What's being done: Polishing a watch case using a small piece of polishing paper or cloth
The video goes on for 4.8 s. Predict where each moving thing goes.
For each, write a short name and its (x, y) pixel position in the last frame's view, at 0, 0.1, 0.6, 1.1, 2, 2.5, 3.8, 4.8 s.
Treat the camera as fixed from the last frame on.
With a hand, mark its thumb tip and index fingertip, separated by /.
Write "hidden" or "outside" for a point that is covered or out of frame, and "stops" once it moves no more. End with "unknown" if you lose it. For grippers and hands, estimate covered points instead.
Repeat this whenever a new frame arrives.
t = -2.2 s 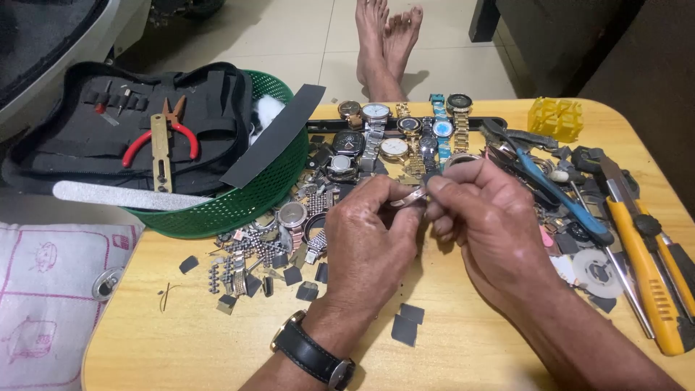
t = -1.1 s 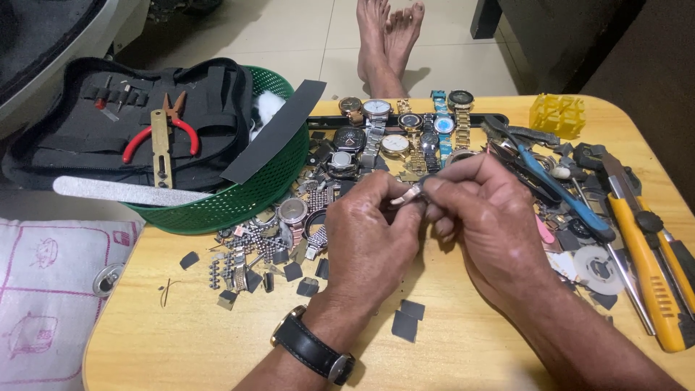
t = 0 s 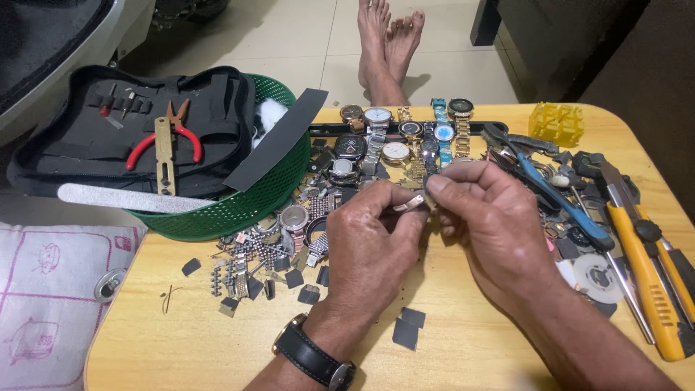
small dark polishing paper piece: (428, 193) (429, 189) (430, 188) (437, 192) (445, 182) (433, 186) stops
right hand: (441, 191)/(440, 177) (444, 189)/(439, 181) (443, 193)/(445, 167) (447, 196)/(455, 162) (456, 185)/(453, 170) (438, 192)/(441, 177) (441, 193)/(434, 175) (439, 191)/(436, 177)

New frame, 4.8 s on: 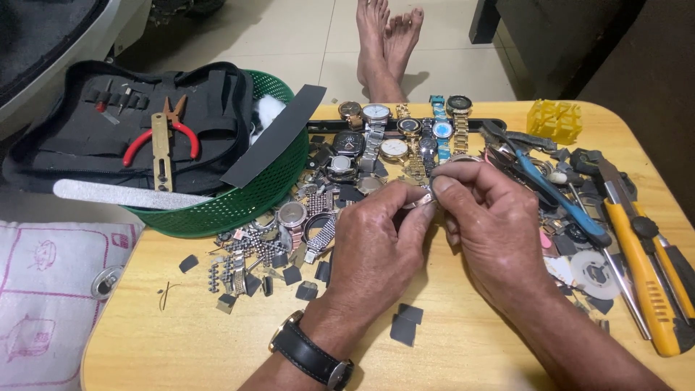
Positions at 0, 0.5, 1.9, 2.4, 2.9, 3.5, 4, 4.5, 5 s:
left hand: (429, 210)/(431, 212) (430, 211)/(431, 210) (418, 213)/(419, 211) (419, 212)/(419, 208) (416, 216)/(417, 218) (426, 222)/(432, 213) (422, 215)/(425, 204) (425, 221)/(427, 214) (423, 217)/(429, 211)
right hand: (438, 189)/(435, 175) (452, 185)/(446, 170) (437, 193)/(436, 180) (436, 193)/(429, 179) (431, 196)/(427, 180) (444, 190)/(443, 176) (439, 196)/(438, 183) (441, 192)/(442, 177) (450, 185)/(448, 173)

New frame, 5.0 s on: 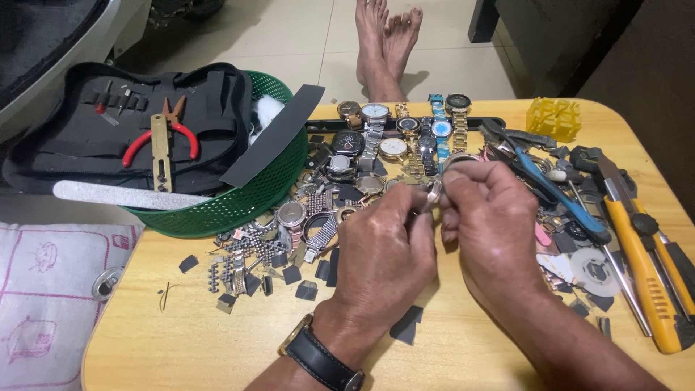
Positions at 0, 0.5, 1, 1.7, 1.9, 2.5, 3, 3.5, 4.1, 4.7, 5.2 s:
silver metal watch case: (430, 197) (426, 201) (415, 196) (415, 202) (412, 201) (416, 207) (419, 210) (414, 206) (412, 210) (421, 208) (421, 199)
small dark polishing paper piece: (443, 181) (437, 181) (428, 186) (429, 187) (425, 189) (425, 190) (430, 193) (425, 188) (420, 198) (429, 191) (438, 186)
right hand: (449, 184)/(447, 172) (443, 182)/(444, 165) (437, 189)/(433, 173) (436, 187)/(433, 177) (436, 194)/(431, 179) (433, 196)/(431, 181) (439, 192)/(434, 178) (432, 193)/(426, 181) (428, 199)/(427, 186) (435, 193)/(433, 183) (444, 189)/(445, 175)

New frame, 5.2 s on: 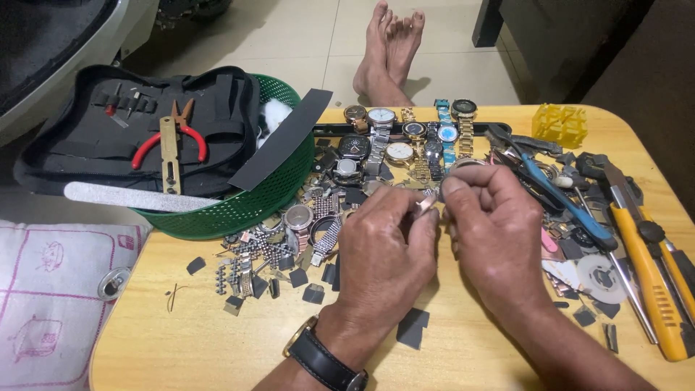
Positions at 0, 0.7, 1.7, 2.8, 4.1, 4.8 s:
silver metal watch case: (426, 202) (417, 212) (411, 214) (426, 215) (435, 196) (432, 201)
small dark polishing paper piece: (442, 189) (427, 196) (420, 204) (436, 189) (444, 186) (438, 190)
right hand: (448, 192)/(449, 178) (435, 199)/(432, 189) (427, 205)/(423, 198) (444, 190)/(440, 178) (456, 183)/(446, 179) (443, 194)/(440, 181)

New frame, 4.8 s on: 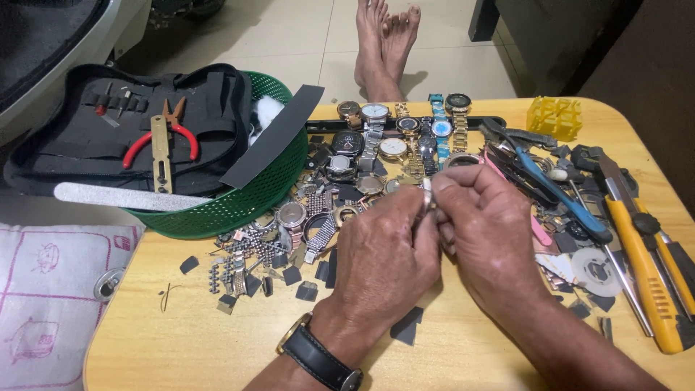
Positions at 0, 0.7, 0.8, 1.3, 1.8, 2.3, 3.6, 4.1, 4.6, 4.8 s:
silver metal watch case: (427, 198) (441, 202) (439, 199) (434, 199) (427, 191) (429, 198) (440, 204) (430, 197) (422, 189) (426, 191)
small dark polishing paper piece: (433, 187) (447, 183) (448, 172) (464, 174) (441, 181) (440, 182) (444, 185) (470, 173) (446, 188) (441, 182)
left hand: (428, 215)/(427, 223) (435, 217)/(434, 217) (436, 212)/(438, 210) (435, 214)/(436, 209) (432, 204)/(431, 213) (433, 214)/(434, 218) (434, 220)/(440, 206) (431, 212)/(431, 209) (427, 199)/(423, 197) (430, 203)/(425, 201)
right hand: (438, 191)/(435, 178) (450, 180)/(450, 165) (457, 173)/(456, 160) (470, 170)/(471, 162) (447, 189)/(436, 165) (448, 191)/(437, 172) (451, 185)/(449, 170) (476, 172)/(483, 157) (457, 188)/(470, 143) (448, 193)/(452, 173)

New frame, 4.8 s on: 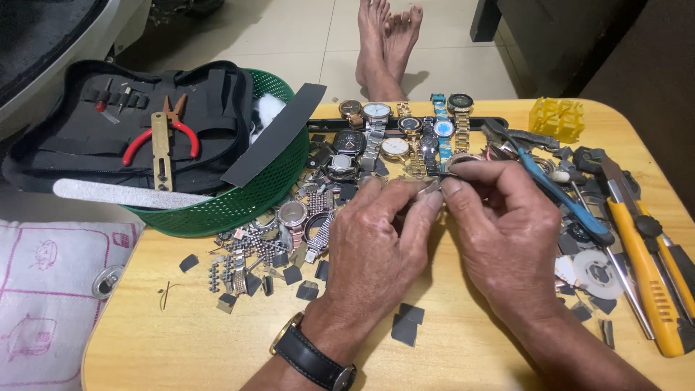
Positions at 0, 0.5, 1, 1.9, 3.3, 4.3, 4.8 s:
silver metal watch case: (428, 189) (427, 189) (430, 178) (423, 202) (420, 213) (418, 208) (416, 208)
small dark polishing paper piece: (443, 180) (439, 184) (449, 176) (433, 191) (431, 195) stops
left hand: (432, 201)/(427, 199) (430, 203)/(426, 194) (423, 195)/(427, 205) (426, 216)/(433, 202) (425, 218)/(424, 232) (420, 218)/(421, 221) (417, 215)/(421, 220)
right hand: (450, 191)/(454, 172) (448, 195)/(445, 181) (459, 182)/(453, 159) (445, 192)/(438, 183) (437, 194)/(437, 184) (438, 195)/(435, 183) (435, 199)/(430, 190)

